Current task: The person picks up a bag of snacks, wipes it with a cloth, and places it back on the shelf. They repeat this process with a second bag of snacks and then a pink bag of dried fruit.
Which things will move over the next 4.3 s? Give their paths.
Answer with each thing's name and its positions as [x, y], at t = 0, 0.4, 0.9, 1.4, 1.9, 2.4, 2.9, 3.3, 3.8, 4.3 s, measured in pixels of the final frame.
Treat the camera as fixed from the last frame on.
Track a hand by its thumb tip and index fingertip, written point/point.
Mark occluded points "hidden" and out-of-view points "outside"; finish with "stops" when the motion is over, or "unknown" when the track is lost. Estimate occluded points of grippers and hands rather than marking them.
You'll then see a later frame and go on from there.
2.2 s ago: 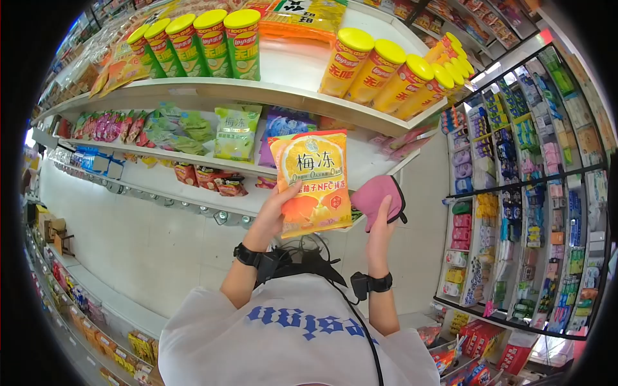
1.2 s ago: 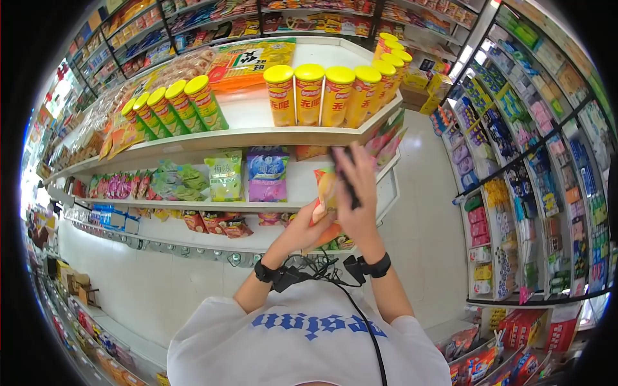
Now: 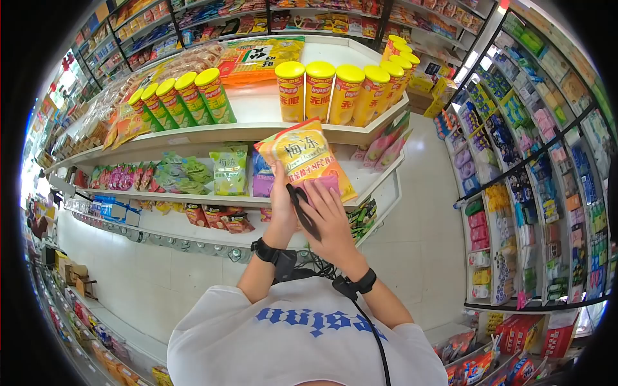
orange and yellow plum jelly bag: [305, 161] [302, 164] [333, 180] [295, 158] [297, 195] [269, 180] [258, 172] [272, 166] [299, 204] [316, 236]
pink cloth with black trim: [314, 200] [316, 206] [376, 200] [316, 199] [343, 193] [346, 179] [264, 195] [255, 199] [338, 171] [364, 200]
left hand: [279, 162]/[299, 156] [274, 163]/[294, 157] [306, 164]/[309, 155] [293, 165]/[298, 154] [264, 163]/[289, 162] [267, 187]/[262, 174] [264, 197]/[259, 178] [275, 207]/[274, 191] [299, 222]/[294, 203] [316, 251]/[308, 228]
right hand: [304, 226]/[301, 201] [309, 232]/[304, 203] [347, 206]/[349, 189] [310, 218]/[329, 175] [317, 197]/[320, 190] [329, 181]/[335, 176] [260, 205]/[258, 173] [255, 211]/[241, 179] [328, 173]/[314, 166] [353, 206]/[340, 199]

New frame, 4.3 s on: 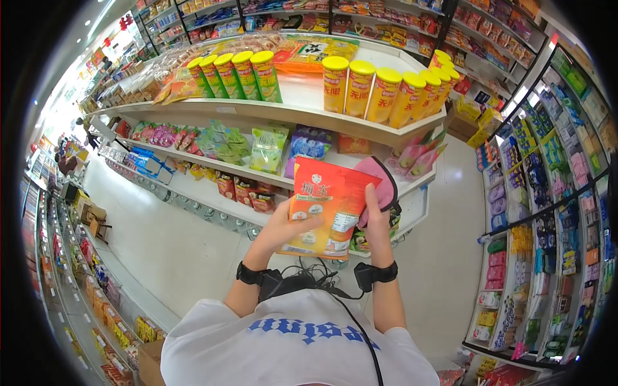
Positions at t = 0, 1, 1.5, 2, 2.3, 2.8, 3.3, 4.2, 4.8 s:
orange and yellow plum jelly bag: [326, 207] [209, 192] [205, 196] [255, 191] [275, 191] [282, 191] [220, 181] [167, 80] [166, 85]
pink cloth with black trim: [379, 185] [212, 190] [230, 195] [294, 170] [320, 166] [333, 161] [227, 155] [225, 156] [226, 162]
left hand: [321, 220]/[321, 199] [192, 195]/[205, 186] [164, 174]/[187, 171] [235, 175]/[245, 175] [253, 192]/[260, 175] [252, 207]/[256, 191] [205, 193]/[212, 180] [151, 85]/[155, 84] [163, 97]/[159, 90]
right hand: [366, 187]/[358, 181] [209, 204]/[206, 177] [212, 202]/[224, 187] [283, 172]/[282, 174] [310, 164]/[305, 163] [324, 159]/[334, 158] [220, 156]/[221, 147] [224, 148]/[228, 155] [222, 156]/[233, 159]

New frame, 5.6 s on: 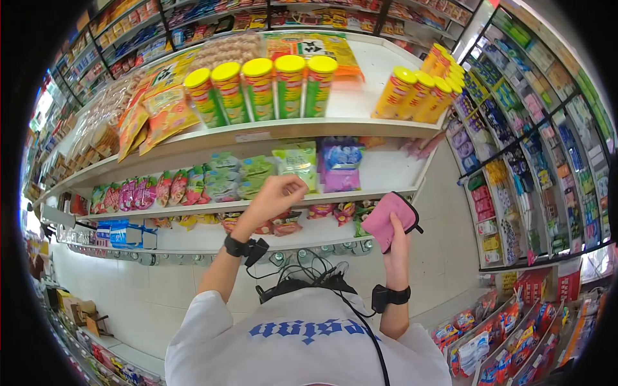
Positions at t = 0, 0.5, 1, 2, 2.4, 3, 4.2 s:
orange and yellow plum jelly bag: [373, 142] [373, 142] [373, 142] [385, 161] [387, 193] [372, 206] [374, 195]
pink cloth with black trim: [390, 219] [450, 231] [466, 236] [453, 226] [431, 215] [401, 238] [395, 209]
left hand: [305, 190]/[303, 191] [375, 157]/[374, 161] [376, 128]/[373, 128] [384, 149]/[378, 151] [386, 185]/[384, 184] [368, 210]/[367, 204] [381, 210]/[376, 195]
right hand: [394, 213]/[395, 205] [455, 227]/[452, 222] [471, 233]/[467, 230] [457, 222]/[454, 219] [432, 214]/[427, 215] [397, 215]/[389, 210] [388, 223]/[394, 195]

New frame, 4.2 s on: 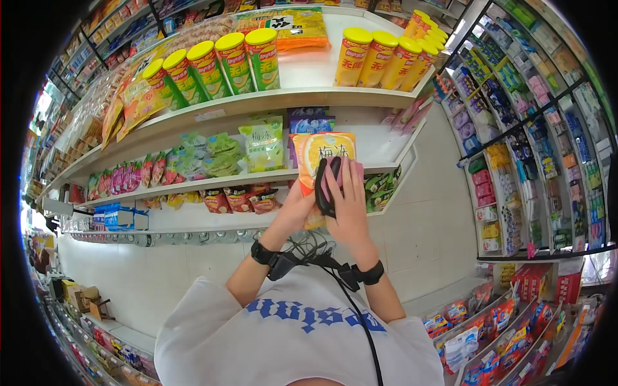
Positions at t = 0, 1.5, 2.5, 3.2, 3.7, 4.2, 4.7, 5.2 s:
orange and yellow plum jelly bag: [323, 169] [341, 200] [343, 200] [345, 193] [343, 173] [331, 151] [328, 191] [319, 181]
pink cloth with black trim: [336, 183] [373, 164] [335, 163] [401, 172] [383, 200] [336, 205] [352, 165] [364, 180]
left hand: [323, 184]/[322, 168] [344, 210]/[346, 176] [340, 208]/[345, 187] [337, 200]/[340, 174] [328, 178]/[327, 154] [340, 185]/[322, 146] [323, 173]/[331, 163] [293, 147]/[320, 152]
right hand: [330, 199]/[331, 166] [367, 165]/[370, 147] [337, 177]/[333, 144] [389, 171]/[387, 166] [355, 199]/[359, 181] [319, 212]/[336, 167] [342, 173]/[348, 140] [346, 184]/[339, 178]

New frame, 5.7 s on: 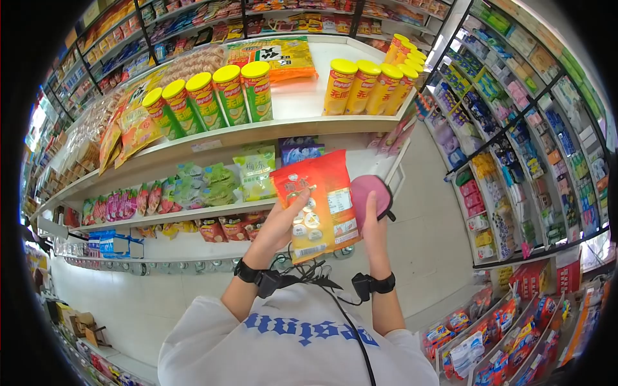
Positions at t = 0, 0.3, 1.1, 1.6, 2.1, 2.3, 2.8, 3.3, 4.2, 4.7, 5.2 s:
orange and yellow plum jelly bag: [319, 205] [300, 187] [321, 176] [281, 184] [255, 196] [249, 208] [242, 234] [244, 243] [297, 190] [286, 197] [235, 204]
pink cloth with black trim: [371, 198] [317, 206] [350, 199] [329, 192] [322, 210] [327, 199] [302, 204] [268, 217] [352, 160] [318, 167] [295, 100]
left hand: [305, 191]/[311, 185] [292, 180]/[308, 182] [285, 180]/[285, 169] [253, 172]/[277, 164] [249, 202]/[251, 188] [244, 220]/[246, 203] [234, 247]/[241, 230] [246, 243]/[252, 233] [290, 207]/[287, 191] [284, 209]/[279, 197] [232, 213]/[229, 205]
right hand: [367, 195]/[359, 197] [319, 231]/[312, 198] [329, 209]/[334, 194] [311, 199]/[327, 177] [307, 206]/[311, 197] [313, 197]/[312, 198] [266, 197]/[270, 192] [245, 231]/[240, 210] [358, 147]/[350, 150] [314, 157]/[317, 151] [295, 102]/[305, 83]

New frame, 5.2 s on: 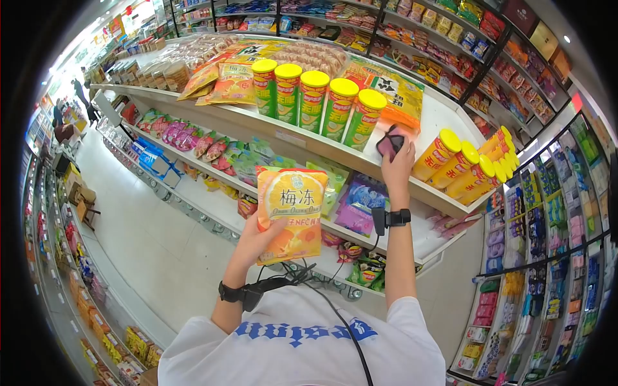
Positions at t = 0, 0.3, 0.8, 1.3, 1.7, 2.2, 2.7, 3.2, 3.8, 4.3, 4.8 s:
orange and yellow plum jelly bag: [291, 212] [264, 201] [262, 205] [301, 235] [323, 248] [289, 241] [200, 203] [206, 183] [234, 195] [217, 177] [199, 156]
pink cloth with black trim: [391, 145] [379, 152] stops
left hand: [284, 219]/[284, 209] [255, 204]/[257, 198] [250, 205]/[256, 201] [285, 242]/[292, 230] [309, 255]/[314, 238] [274, 250]/[281, 235] [184, 206]/[199, 198] [192, 188]/[202, 181] [219, 195]/[229, 187] [202, 177]/[213, 170] [185, 156]/[199, 151]
right hand: [391, 148]/[409, 137] [377, 155]/[388, 148] [277, 238]/[283, 230] [318, 252]/[329, 236] [346, 261]/[351, 245] [317, 246]/[324, 229] [226, 198]/[233, 191] [226, 187]/[233, 181] [254, 206]/[266, 193] [231, 196]/[243, 185] [210, 169]/[222, 162]

